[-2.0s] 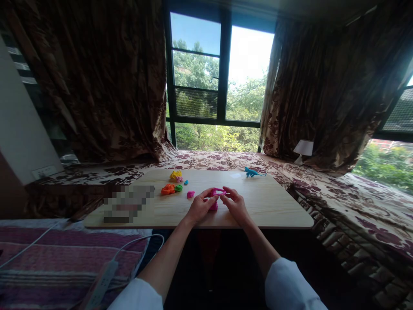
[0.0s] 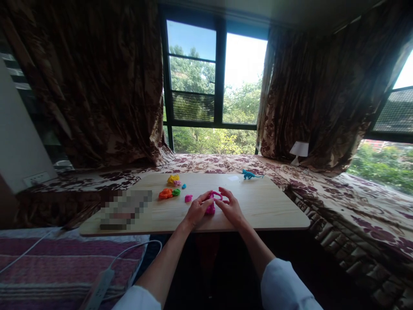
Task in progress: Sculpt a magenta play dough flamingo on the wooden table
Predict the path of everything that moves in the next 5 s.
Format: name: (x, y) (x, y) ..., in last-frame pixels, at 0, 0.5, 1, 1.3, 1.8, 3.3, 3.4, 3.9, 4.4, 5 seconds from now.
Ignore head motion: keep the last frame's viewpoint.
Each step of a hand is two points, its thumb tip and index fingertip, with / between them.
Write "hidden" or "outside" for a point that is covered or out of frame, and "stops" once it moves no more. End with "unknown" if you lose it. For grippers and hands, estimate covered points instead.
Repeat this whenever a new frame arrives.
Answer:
left hand: (212, 199)/(213, 190) (210, 197)/(214, 191) (210, 197)/(213, 191) (214, 199)/(215, 191) (215, 203)/(216, 194) (215, 200)/(217, 196) (216, 200)/(217, 196) (220, 201)/(221, 201) (218, 201)/(218, 197) (216, 199)/(220, 197)
right hand: (218, 200)/(219, 188) (213, 200)/(213, 190) (217, 198)/(217, 189) (220, 199)/(219, 192) (221, 199)/(220, 192) (221, 204)/(218, 201) (221, 204)/(218, 201) (223, 204)/(219, 206) (227, 203)/(221, 199) (222, 200)/(217, 199)

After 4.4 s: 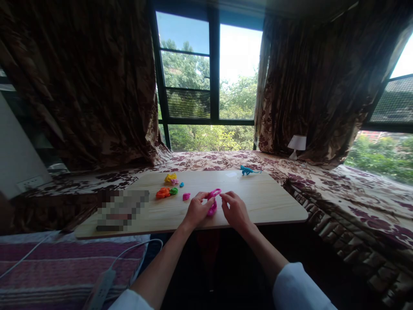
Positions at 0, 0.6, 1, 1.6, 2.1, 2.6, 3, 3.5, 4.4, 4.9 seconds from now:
left hand: (214, 198)/(215, 194) (213, 197)/(217, 194) (214, 198)/(218, 194) (212, 197)/(215, 193) (211, 200)/(214, 197) (208, 201)/(211, 201) (206, 202)/(209, 199) (207, 202)/(209, 192) (204, 198)/(210, 191) (205, 199)/(212, 193)
right hand: (224, 200)/(217, 196) (219, 198)/(214, 196) (220, 198)/(216, 191) (221, 191)/(217, 192) (216, 196)/(214, 196) (217, 195)/(214, 196) (215, 193)/(213, 193) (214, 196)/(211, 195) (211, 193)/(209, 196) (209, 193)/(211, 193)

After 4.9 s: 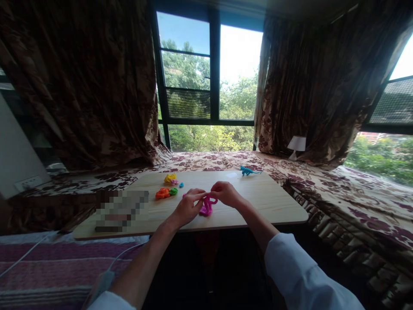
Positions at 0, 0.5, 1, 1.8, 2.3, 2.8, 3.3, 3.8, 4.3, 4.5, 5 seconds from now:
left hand: (205, 200)/(213, 194) (208, 199)/(212, 197) (206, 199)/(212, 193) (205, 206)/(204, 203) (206, 204)/(209, 198) (208, 206)/(210, 199) (208, 205)/(210, 199) (206, 204)/(208, 198) stops
right hand: (210, 194)/(212, 193) (211, 195)/(211, 195) (220, 194)/(216, 197) (222, 202)/(217, 200) (212, 205)/(210, 206) (215, 203)/(211, 198) (212, 204)/(207, 203) (213, 204)/(210, 202) (212, 206)/(210, 204) stops

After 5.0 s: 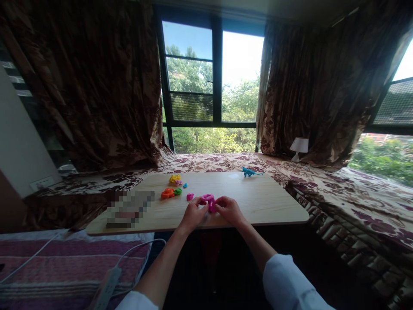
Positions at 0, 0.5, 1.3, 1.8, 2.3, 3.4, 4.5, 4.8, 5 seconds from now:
left hand: (209, 204)/(209, 197) (209, 204)/(209, 205) (211, 205)/(212, 204) (210, 206)/(212, 204) (213, 207)/(213, 202) (212, 204)/(216, 201) (210, 196)/(211, 200) stops
right hand: (216, 205)/(215, 204) (228, 203)/(220, 197) (214, 212)/(215, 208) (216, 208)/(215, 206) (215, 205)/(216, 201) (215, 204)/(212, 201) (211, 190)/(209, 196) (214, 194)/(212, 198) (213, 207)/(214, 201)

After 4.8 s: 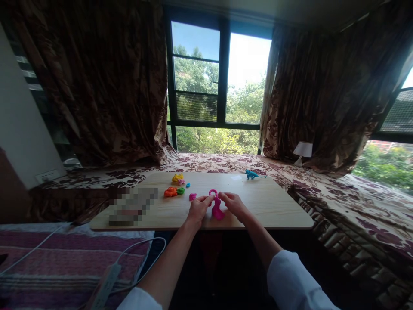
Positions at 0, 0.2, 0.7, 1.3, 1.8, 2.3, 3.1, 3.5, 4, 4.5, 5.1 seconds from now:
magenta play dough flamingo: (217, 205) (217, 204) (229, 195) (265, 195) (261, 199) (260, 187) (268, 193) stops
left hand: (214, 196)/(215, 200) (212, 195)/(214, 199) (203, 200)/(206, 200) (208, 202)/(210, 203) (209, 203)/(211, 204) stops
right hand: (219, 195)/(216, 199) (217, 208)/(218, 202) (232, 203)/(232, 202) (269, 200)/(270, 198) (265, 198)/(264, 189) (264, 192)/(262, 191) (271, 199)/(269, 198) (270, 202)/(268, 203) (268, 199)/(270, 200) (270, 200)/(267, 201) (275, 198)/(269, 198)

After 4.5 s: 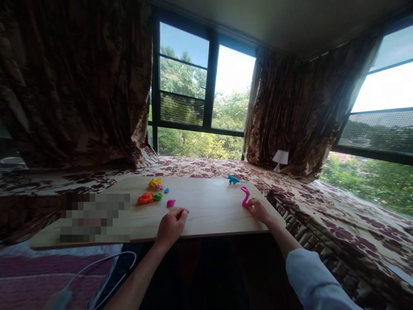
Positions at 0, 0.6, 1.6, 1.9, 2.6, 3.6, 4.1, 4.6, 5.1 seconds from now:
small magenta play dough lump: (171, 203) (171, 203) (201, 209) (201, 213) hidden (189, 211) (193, 211) (191, 209) hidden
left hand: (187, 211)/(189, 214) (188, 211)/(190, 215) (203, 202)/(205, 205) (205, 205)/(208, 210) (189, 196)/(188, 209) (190, 202)/(191, 203) (192, 203)/(192, 204) (193, 204)/(194, 201) (187, 198)/(189, 213)
right hand: (249, 206)/(246, 207) (253, 204)/(248, 204) (205, 210)/(205, 204) (205, 211)/(204, 208) (210, 208)/(208, 204) (210, 210)/(205, 209) stops

